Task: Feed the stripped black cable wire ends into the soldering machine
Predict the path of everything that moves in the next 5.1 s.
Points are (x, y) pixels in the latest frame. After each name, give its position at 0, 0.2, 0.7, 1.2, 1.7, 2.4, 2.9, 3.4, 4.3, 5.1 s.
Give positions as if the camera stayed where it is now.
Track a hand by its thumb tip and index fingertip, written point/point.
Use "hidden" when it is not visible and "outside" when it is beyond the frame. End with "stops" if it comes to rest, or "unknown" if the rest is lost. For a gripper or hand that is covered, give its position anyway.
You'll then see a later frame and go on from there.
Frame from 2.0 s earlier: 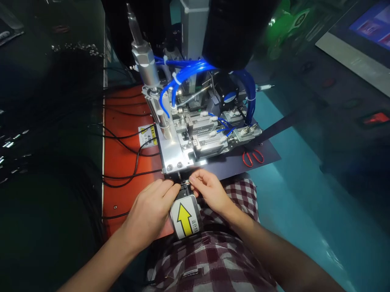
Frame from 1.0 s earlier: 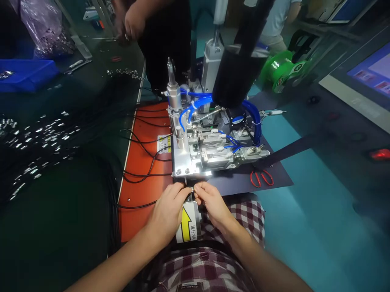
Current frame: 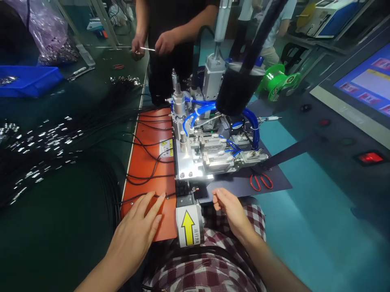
black cable with stripped end: (149, 196) (149, 192) (150, 181) stops
black cable with stripped end: hidden hidden (119, 216) (141, 211) (168, 211) (138, 218) (141, 218) (141, 218) (141, 216) (143, 214)
left hand: (158, 213)/(164, 194) (159, 187)/(167, 175) (115, 245)/(122, 259) (123, 208)/(136, 211) (160, 217)/(164, 216) (201, 204)/(198, 213) (196, 201)/(197, 215) (197, 203)/(197, 216) (203, 210)/(200, 209) (203, 212)/(199, 217)
right hand: (216, 187)/(212, 194) (215, 190)/(214, 196) (216, 203)/(217, 213) (206, 210)/(201, 212) (202, 212)/(205, 209) (211, 202)/(209, 198) (207, 197)/(204, 199) (207, 197)/(205, 200) (209, 205)/(209, 213) (205, 197)/(208, 208)

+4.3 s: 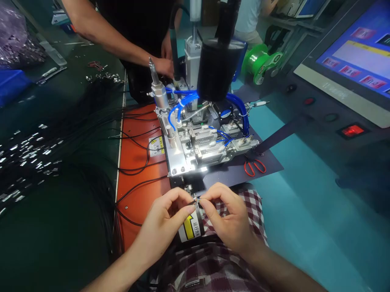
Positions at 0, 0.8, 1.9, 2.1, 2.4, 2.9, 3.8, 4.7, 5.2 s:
left hand: (198, 205)/(194, 205) (198, 208)/(194, 213) (192, 196)/(190, 205) (193, 197)/(192, 205) stops
right hand: (203, 199)/(204, 207) (198, 192)/(202, 203) (199, 200)/(198, 204) (198, 199)/(198, 201) (197, 198)/(198, 202) (192, 205)/(191, 212) (197, 201)/(198, 208) stops

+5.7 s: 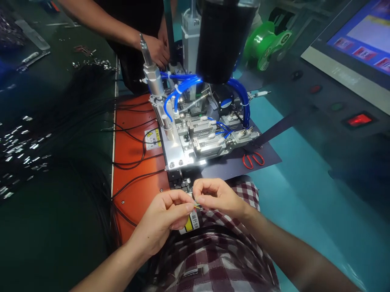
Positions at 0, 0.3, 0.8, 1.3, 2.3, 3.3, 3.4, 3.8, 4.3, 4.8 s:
left hand: (195, 204)/(194, 207) (193, 197)/(191, 203) (189, 194)/(188, 200) (190, 194)/(189, 198) (191, 194)/(188, 202) (190, 194)/(189, 202) (190, 193)/(189, 201) (190, 193)/(190, 200) (196, 199)/(193, 203) (176, 190)/(188, 183)
right hand: (196, 199)/(200, 203) (194, 194)/(199, 199) (193, 195)/(196, 200) (193, 194)/(195, 201) (195, 199)/(197, 205) (192, 198)/(195, 203) (192, 198)/(196, 203) (195, 196)/(194, 197) (196, 197)/(200, 204) (191, 178)/(195, 183)

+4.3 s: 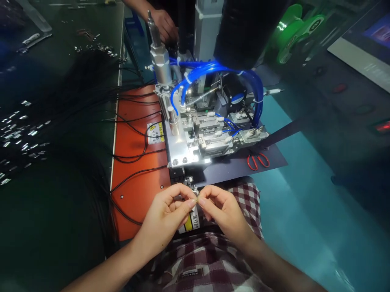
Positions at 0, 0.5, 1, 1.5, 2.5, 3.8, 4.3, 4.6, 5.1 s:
black cable with stripped end: (131, 220) (126, 211) (127, 209) (127, 209) (128, 208) hidden hidden hidden (123, 209)
left hand: (198, 199)/(195, 204) (177, 188)/(190, 181) stops
right hand: (198, 197)/(202, 204) (194, 176)/(197, 182) stops

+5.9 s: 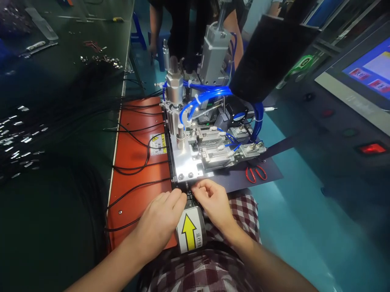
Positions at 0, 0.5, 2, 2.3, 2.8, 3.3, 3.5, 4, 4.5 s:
left hand: (176, 205)/(184, 204) (181, 206)/(186, 203) (176, 204)/(185, 201) (175, 203)/(185, 202) (172, 205)/(186, 203) (174, 201)/(185, 201) (171, 206)/(183, 196) (184, 208)/(193, 195) (176, 207)/(187, 197)
right hand: (192, 187)/(196, 193) (194, 188)/(195, 194) (199, 192)/(202, 199) (197, 189)/(200, 195) stops

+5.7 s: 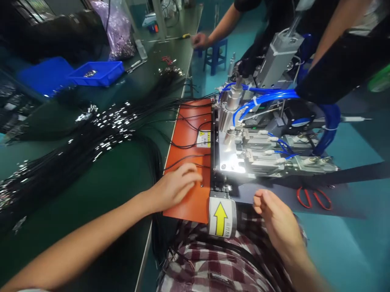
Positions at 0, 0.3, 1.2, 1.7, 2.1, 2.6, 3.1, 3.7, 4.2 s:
black cable with stripped end: hidden (160, 195) (174, 184) (185, 176) (190, 178) (188, 178) stops
left hand: (190, 191)/(201, 188) (156, 233)/(159, 232) unknown
right hand: (262, 191)/(256, 195) (272, 196)/(265, 201) (268, 195)/(240, 198) (243, 194)/(242, 196) (251, 193)/(247, 193) (242, 189)/(244, 200) (251, 185)/(245, 191) (242, 193)/(237, 191) (244, 194)/(241, 189)

